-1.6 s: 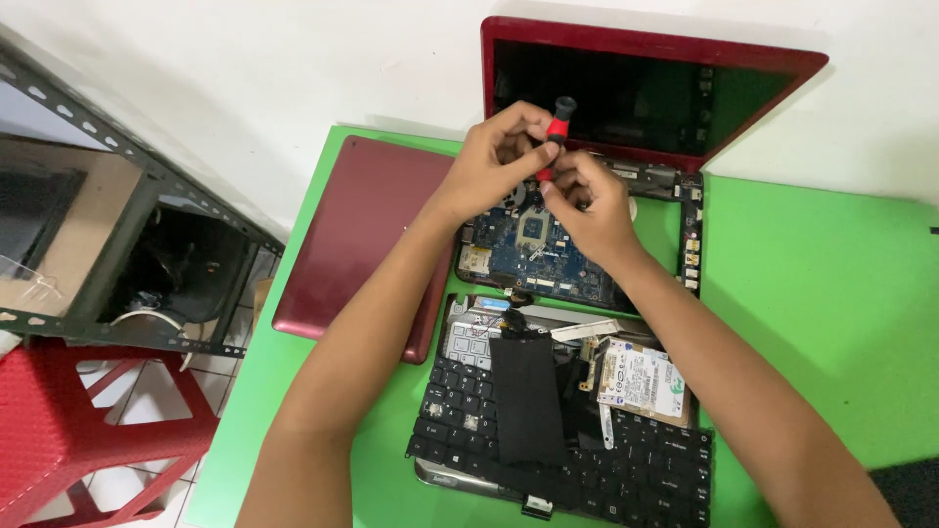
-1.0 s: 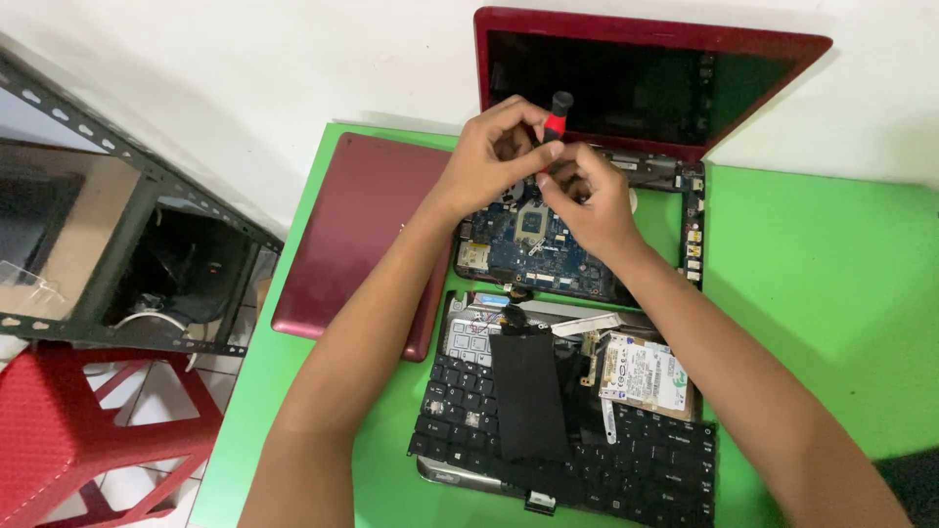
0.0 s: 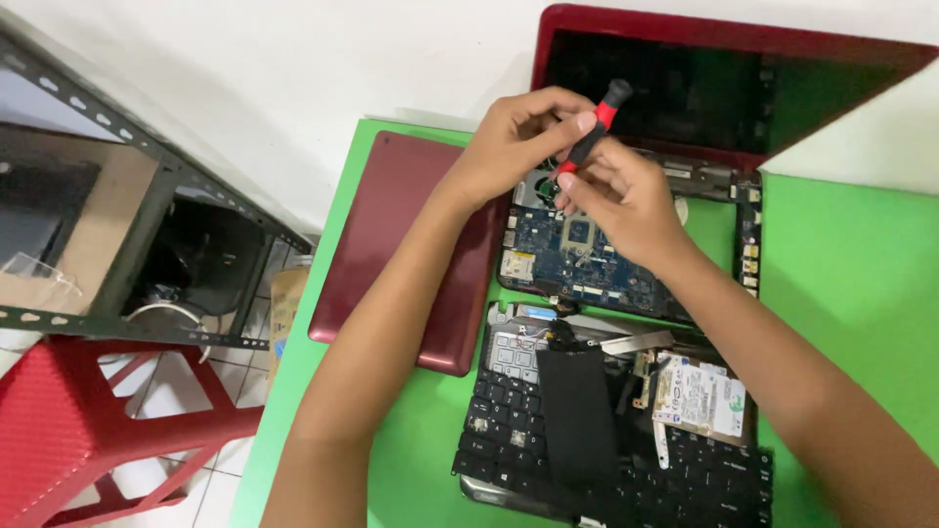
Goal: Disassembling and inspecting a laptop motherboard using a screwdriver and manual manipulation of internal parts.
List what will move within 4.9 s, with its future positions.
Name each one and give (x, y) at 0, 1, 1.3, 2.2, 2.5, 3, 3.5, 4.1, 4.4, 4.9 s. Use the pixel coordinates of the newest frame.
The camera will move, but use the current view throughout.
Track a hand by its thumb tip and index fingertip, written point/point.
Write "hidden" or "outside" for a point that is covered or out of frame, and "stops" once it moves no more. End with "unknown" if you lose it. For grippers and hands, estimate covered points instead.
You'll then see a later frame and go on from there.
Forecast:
red and black screwdriver: (581, 150) (547, 138) stops
left hand: (589, 122)/(599, 125) (551, 144)/(552, 125) (549, 145)/(550, 126) (547, 149)/(550, 128) (555, 148)/(551, 132) (556, 151)/(546, 130) (561, 149)/(550, 130) (563, 153)/(545, 132) (560, 152)/(538, 133) (561, 146)/(554, 120)
right hand: (563, 181)/(562, 172) (544, 176)/(535, 160) (543, 174)/(531, 161) (542, 179)/(535, 162) (544, 178)/(540, 166) (545, 178)/(539, 170) (538, 180)/(539, 160) (545, 177)/(539, 162) (547, 176)/(537, 168) (545, 176)/(535, 157)

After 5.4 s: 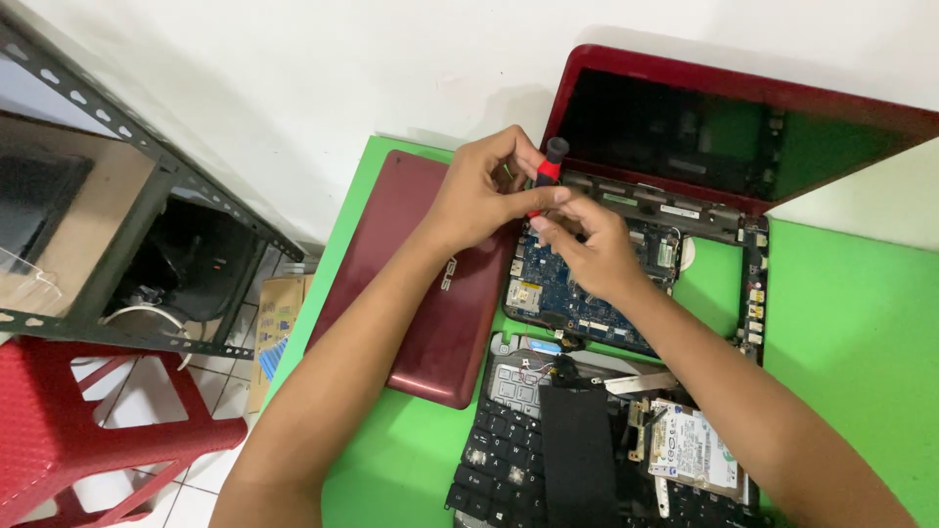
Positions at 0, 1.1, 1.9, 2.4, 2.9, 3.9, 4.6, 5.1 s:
red and black screwdriver: (543, 185) (546, 188) (559, 182) (560, 270) (609, 357) (597, 261) (629, 324) (633, 336)
black foam sheet: (578, 456) (578, 456) (578, 456) (578, 456) (578, 456) (585, 462) (739, 339) (738, 365)
left hand: (568, 200)/(549, 174) (560, 201)/(531, 179) (556, 172)/(547, 154) (543, 260)/(547, 230) (564, 332)/(570, 330) (536, 284)/(561, 267) (576, 325)/(590, 306) (571, 326)/(596, 311)
right hand: (541, 221)/(535, 206) (535, 224)/(530, 206) (546, 217)/(552, 197) (580, 294)/(582, 264) (644, 342)/(650, 363) (553, 482)/(561, 428) (713, 334)/(726, 312) (712, 348)/(723, 337)

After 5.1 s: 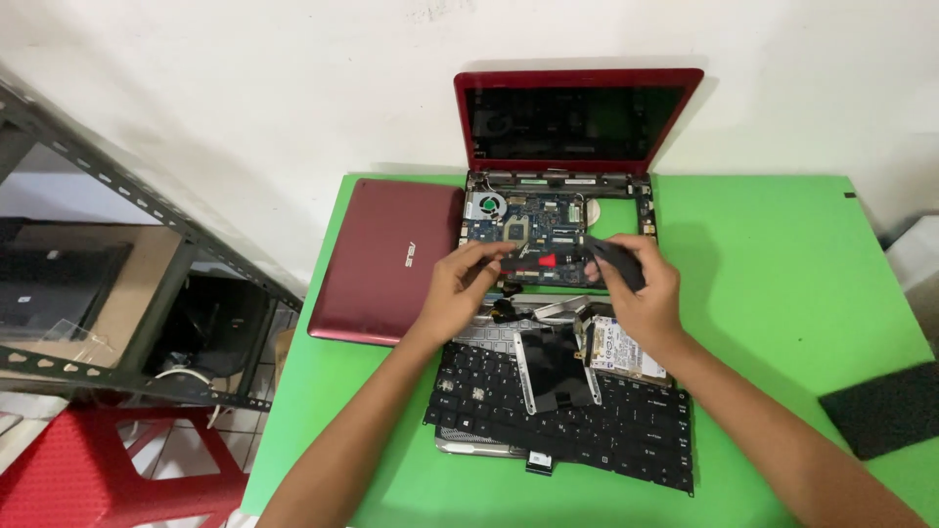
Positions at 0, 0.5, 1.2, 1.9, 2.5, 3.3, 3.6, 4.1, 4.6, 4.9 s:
red and black screwdriver: (543, 261) (542, 299) (532, 308) (526, 305) (526, 307) stops
black foam sheet: (615, 261) (577, 287) (578, 289) (575, 291) (579, 286) (578, 294) (579, 295) (582, 284) (583, 298) (585, 290)
left hand: (497, 264)/(512, 248) (538, 297)/(540, 278) (544, 300)/(539, 290) (527, 304)/(536, 287) (530, 309)/(538, 292) (530, 298)/(534, 292) stops
right hand: (601, 258)/(602, 245) (564, 286)/(564, 268) (558, 288)/(565, 269) (560, 282)/(564, 275) (561, 282)/(568, 275) (564, 286)/(570, 280) (563, 288)/(573, 278) (563, 277)/(571, 269) (561, 293)/(570, 281) (571, 283)/(576, 274)

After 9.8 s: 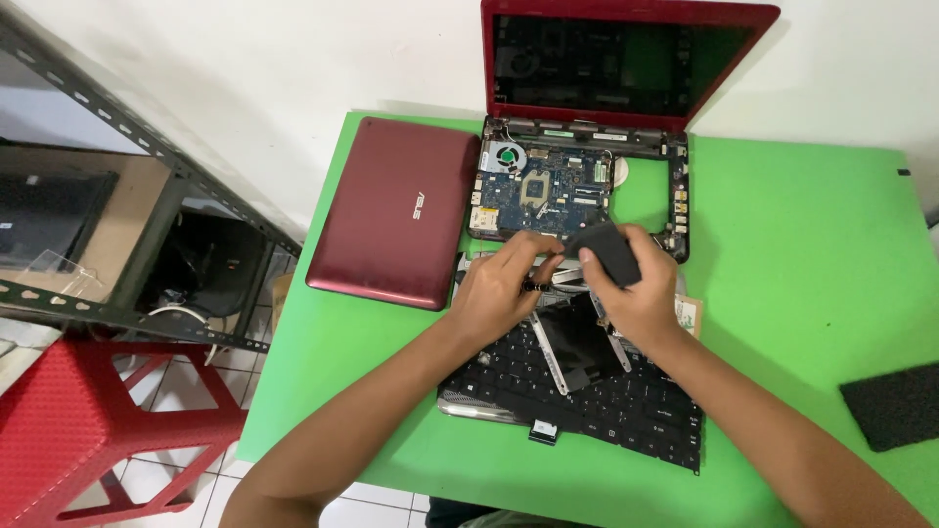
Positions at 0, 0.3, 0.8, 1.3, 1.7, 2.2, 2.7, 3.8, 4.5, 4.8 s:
red and black screwdriver: (530, 286) (532, 290) (514, 283) (520, 265) (547, 261) (540, 246) (567, 267) (567, 251) (576, 246) (582, 248)
black foam sheet: (607, 251) (616, 245) (629, 236) (570, 308) (582, 308) (579, 302) (566, 307) (652, 233) (622, 256) (597, 279)
left hand: (555, 259)/(556, 255) (558, 263)/(559, 258) (575, 321)/(592, 285) (515, 256)/(556, 255) (565, 268)/(575, 222) (513, 236)/(552, 247) (535, 261)/(564, 246) (562, 268)/(557, 256) (547, 301)/(568, 236) (563, 277)/(577, 238)
right hand: (588, 252)/(593, 242) (596, 243)/(604, 241) (608, 231)/(615, 230) (547, 309)/(549, 287) (553, 304)/(565, 279) (561, 301)/(564, 279) (552, 285)/(558, 284) (637, 219)/(648, 216) (608, 238)/(625, 249) (579, 271)/(600, 269)

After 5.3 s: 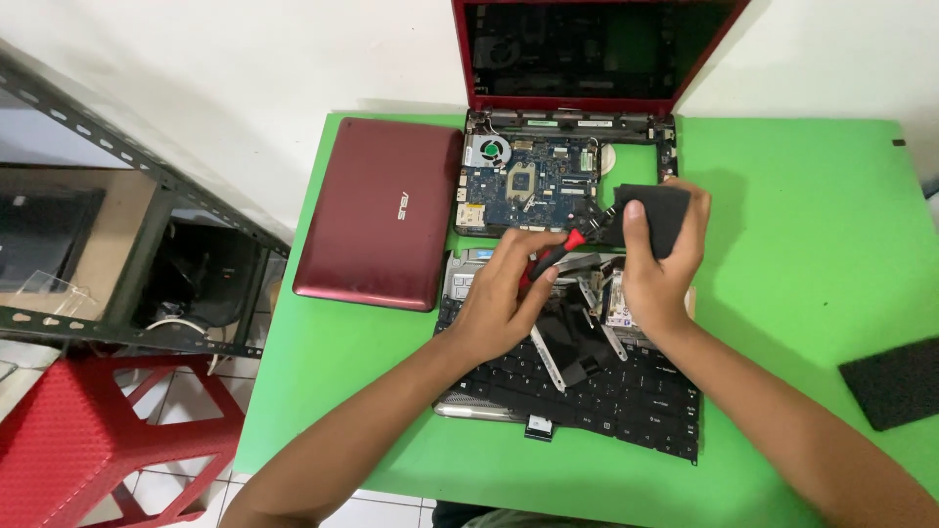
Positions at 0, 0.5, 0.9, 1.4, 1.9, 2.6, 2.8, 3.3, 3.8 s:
red and black screwdriver: (569, 242) (553, 236) (569, 243) (560, 226) (561, 236) (560, 257) (554, 252) (553, 246) (546, 233)
black foam sheet: (650, 219) (556, 293) (613, 244) (566, 271) (573, 264) (643, 229) (615, 232) (632, 224) (580, 259)
left hand: (550, 268)/(563, 234) (543, 270)/(554, 226) (551, 289)/(569, 235) (536, 298)/(555, 220) (543, 261)/(557, 230) (548, 266)/(556, 250) (546, 263)/(555, 247) (543, 258)/(555, 239) (538, 252)/(547, 235)
right hand: (633, 206)/(641, 199) (533, 293)/(548, 275) (599, 228)/(606, 225) (550, 266)/(566, 254) (554, 262)/(566, 253) (629, 221)/(629, 217) (606, 220)/(611, 221) (604, 225)/(601, 226) (558, 266)/(564, 255)

